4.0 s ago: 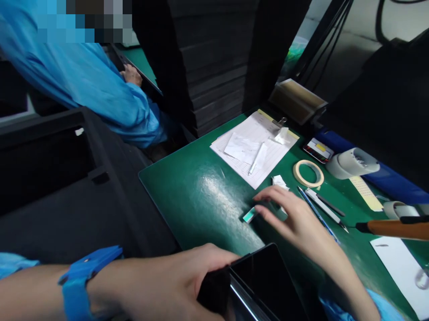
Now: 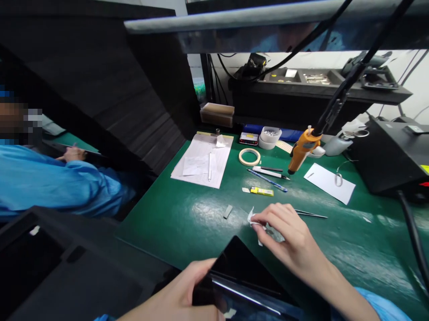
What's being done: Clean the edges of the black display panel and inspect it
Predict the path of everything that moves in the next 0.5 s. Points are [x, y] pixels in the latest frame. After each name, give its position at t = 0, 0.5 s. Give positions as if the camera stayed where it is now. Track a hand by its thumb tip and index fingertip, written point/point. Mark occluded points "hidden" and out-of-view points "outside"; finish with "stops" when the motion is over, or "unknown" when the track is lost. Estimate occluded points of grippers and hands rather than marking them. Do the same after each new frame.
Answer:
white wiping cloth: [258, 224] [272, 237]
right hand: [259, 224]/[254, 225] [276, 236]/[276, 242]

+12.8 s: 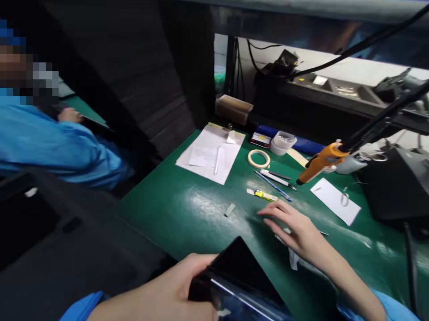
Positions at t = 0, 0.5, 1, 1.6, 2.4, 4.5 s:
black display panel: [238, 285] [234, 280] [231, 277] [227, 275] stops
small green and white eraser: [229, 210] [229, 213] [237, 218] [230, 233] [232, 231] [238, 236]
left hand: outside/[234, 290] outside/[214, 296] outside/[213, 301] outside/[214, 291] [216, 315]/[215, 293] [208, 318]/[210, 290]
right hand: [267, 217]/[259, 216] [229, 212]/[228, 212] [239, 221]/[235, 216] [236, 233]/[225, 232] [240, 235]/[229, 229] [245, 241]/[243, 225]

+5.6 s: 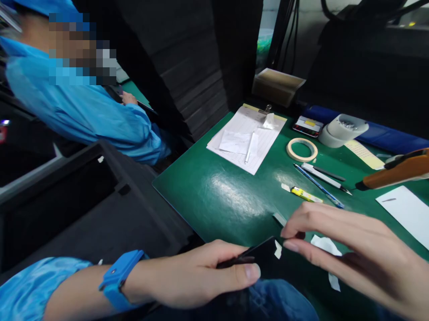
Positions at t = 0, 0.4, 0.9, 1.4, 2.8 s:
black display panel: [271, 284] [271, 282] [271, 279] [269, 274] hidden
small piece of masking tape: [278, 250] [274, 249] [272, 246] [275, 248] [263, 259]
left hand: [269, 267]/[266, 301] [271, 264]/[262, 300] [267, 260]/[263, 289] [266, 257]/[264, 292] unknown
right hand: [296, 243]/[295, 244] [289, 244]/[277, 243] [287, 239]/[275, 242] [281, 231]/[290, 251] [273, 261]/[270, 258]

